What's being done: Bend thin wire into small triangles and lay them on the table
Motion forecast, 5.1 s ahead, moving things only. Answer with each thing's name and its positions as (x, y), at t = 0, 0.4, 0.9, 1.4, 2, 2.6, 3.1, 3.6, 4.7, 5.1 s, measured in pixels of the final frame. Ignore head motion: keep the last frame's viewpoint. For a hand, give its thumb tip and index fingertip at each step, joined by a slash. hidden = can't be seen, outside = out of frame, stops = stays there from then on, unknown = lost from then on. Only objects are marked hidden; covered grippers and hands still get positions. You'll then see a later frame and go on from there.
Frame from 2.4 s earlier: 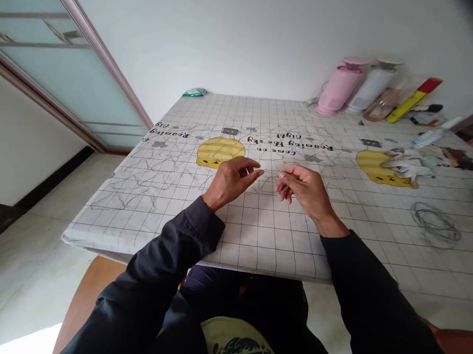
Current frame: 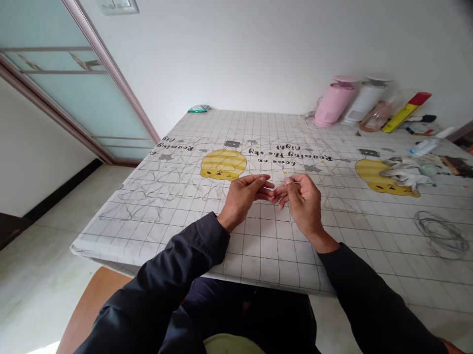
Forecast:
short thin wire piece: (276, 185) (271, 184) (270, 189) (265, 192) (264, 192) (263, 188) (266, 188) (275, 189) (270, 185) (272, 191)
left hand: (268, 176)/(271, 179) (264, 178)/(264, 188) (267, 191)/(267, 200) (258, 188)/(253, 200) (253, 184)/(250, 196) (257, 181)/(258, 193) (256, 185)/(257, 190) (268, 194)/(273, 188) (266, 185)/(267, 189) (272, 190)/(269, 198)
right hand: (285, 177)/(287, 184) (290, 177)/(284, 184) (277, 188)/(272, 190) (274, 193)/(267, 197) (277, 196)/(267, 197) (275, 195)/(265, 189) (280, 193)/(273, 193) (280, 190)/(276, 190) (278, 189)/(273, 184) (279, 191)/(276, 190)

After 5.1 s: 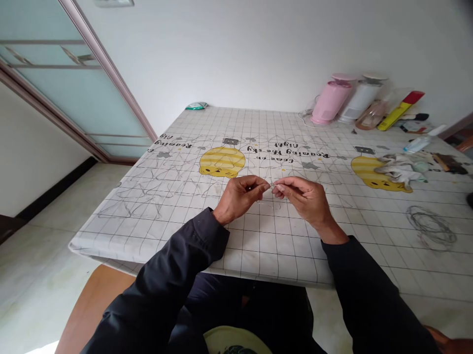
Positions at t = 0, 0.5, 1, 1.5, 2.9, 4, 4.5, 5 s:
short thin wire piece: (271, 187) (269, 183) (266, 182) (268, 182) (180, 216) hidden hidden hidden
left hand: (270, 186)/(268, 194) (264, 182)/(266, 184) (259, 179)/(259, 181) (260, 178)/(258, 182) (222, 310)/(228, 299) (335, 319)/(337, 317) (332, 239)/(323, 246) (322, 237)/(314, 242)
right hand: (278, 187)/(275, 187) (277, 186)/(272, 188) (275, 186)/(271, 189) (275, 184)/(275, 192) (180, 213)/(188, 217) unknown

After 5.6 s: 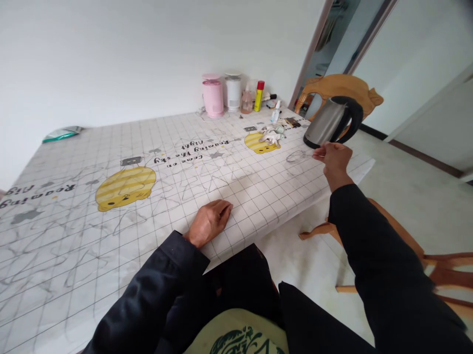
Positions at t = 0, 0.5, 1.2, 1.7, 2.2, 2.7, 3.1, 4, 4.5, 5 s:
short thin wire piece: hidden hidden hidden hidden hidden (285, 165) (290, 168) (246, 173) (179, 189) (165, 189)
coil of thin gray wire: (297, 159) (295, 159) (291, 159) (282, 159) (286, 169) (286, 168) (287, 171) (281, 173) stops
left hand: (231, 207)/(231, 213) (232, 207)/(232, 213) (231, 208)/(233, 214) (257, 182)/(257, 185) (278, 165)/(279, 166) (276, 168)/(277, 168) (281, 172)/(284, 174) (238, 170)/(239, 170) (174, 185)/(178, 188) (150, 183)/(156, 190)

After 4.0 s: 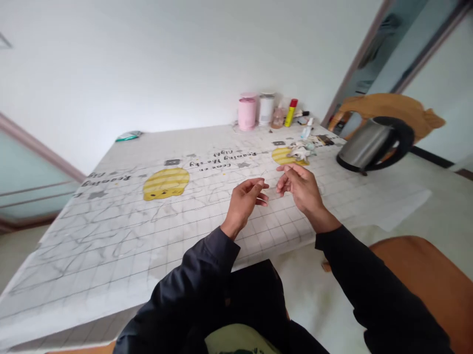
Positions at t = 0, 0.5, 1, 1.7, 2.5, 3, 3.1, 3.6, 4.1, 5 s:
short thin wire piece: (272, 185) (210, 191) (198, 189) (201, 196) (205, 195) (205, 191) (205, 190) (210, 189) (203, 189) (204, 192)
left hand: (265, 181)/(266, 182) (207, 186)/(210, 190) (188, 182)/(191, 188) (194, 189)/(197, 194) (198, 187)/(202, 194) (190, 181)/(202, 189) (196, 186)/(202, 187) (208, 192)/(213, 188) (201, 187)/(205, 186) (204, 193)/(211, 199)
right hand: (284, 165)/(279, 170) (207, 186)/(211, 195) (203, 179)/(203, 183) (209, 187)/(203, 191) (205, 186)/(209, 190) (208, 183)/(209, 186) (208, 184)/(208, 187) (211, 186)/(216, 197) (205, 188)/(204, 193) (205, 195)/(207, 202)

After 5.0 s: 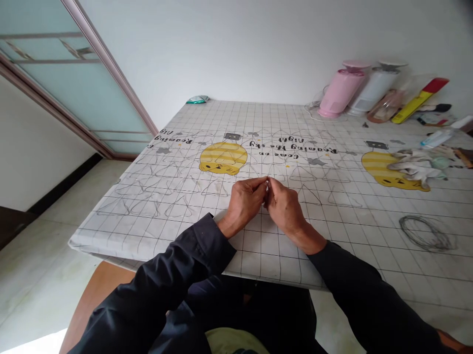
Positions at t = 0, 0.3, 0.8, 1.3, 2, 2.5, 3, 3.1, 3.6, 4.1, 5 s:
short thin wire piece: (267, 182) (267, 183) (270, 182) (268, 188) (271, 192) (274, 190) (283, 171) (280, 174) (281, 177) (274, 173) (283, 174)
left hand: (267, 184)/(272, 194) (266, 186)/(271, 196) (270, 180)/(270, 187) (263, 191)/(270, 190) (263, 193)/(266, 201) (261, 191)/(262, 201) (273, 188)/(277, 176) (274, 187)/(278, 179) (275, 182)/(274, 181) (273, 163)/(273, 163) (273, 164)/(273, 170)
right hand: (267, 186)/(265, 194) (265, 190)/(264, 198) (272, 175)/(271, 184) (271, 186)/(270, 188) (279, 191)/(279, 195) (286, 188)/(286, 192) (292, 168)/(291, 172) (290, 169)/(289, 173) (289, 170)/(288, 172) (281, 181)/(276, 179) (299, 167)/(299, 168)

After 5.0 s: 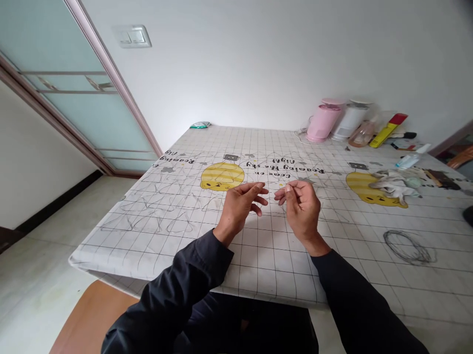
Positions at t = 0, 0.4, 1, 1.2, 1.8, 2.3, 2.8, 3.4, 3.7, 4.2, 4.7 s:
short thin wire piece: (275, 192) (267, 191) (264, 199) (262, 200) (264, 205) (267, 202) (270, 196) (267, 194) (263, 195) (261, 198) (260, 198)
left hand: (266, 183)/(266, 188) (257, 184)/(260, 187) (264, 205)/(266, 215) (264, 202)/(266, 210) (266, 206)/(268, 213) (259, 194)/(262, 199) (267, 206)/(267, 195) (265, 203)/(258, 209) (262, 197)/(261, 195) (255, 197)/(257, 194) (257, 196)/(257, 195)
right hand: (288, 186)/(288, 186) (275, 195)/(277, 196) (271, 196)/(262, 194) (271, 198)/(261, 196) (271, 207)/(261, 206) (272, 203)/(271, 206) (275, 194)/(276, 198) (274, 194)/(270, 192) (273, 198)/(266, 195) stops

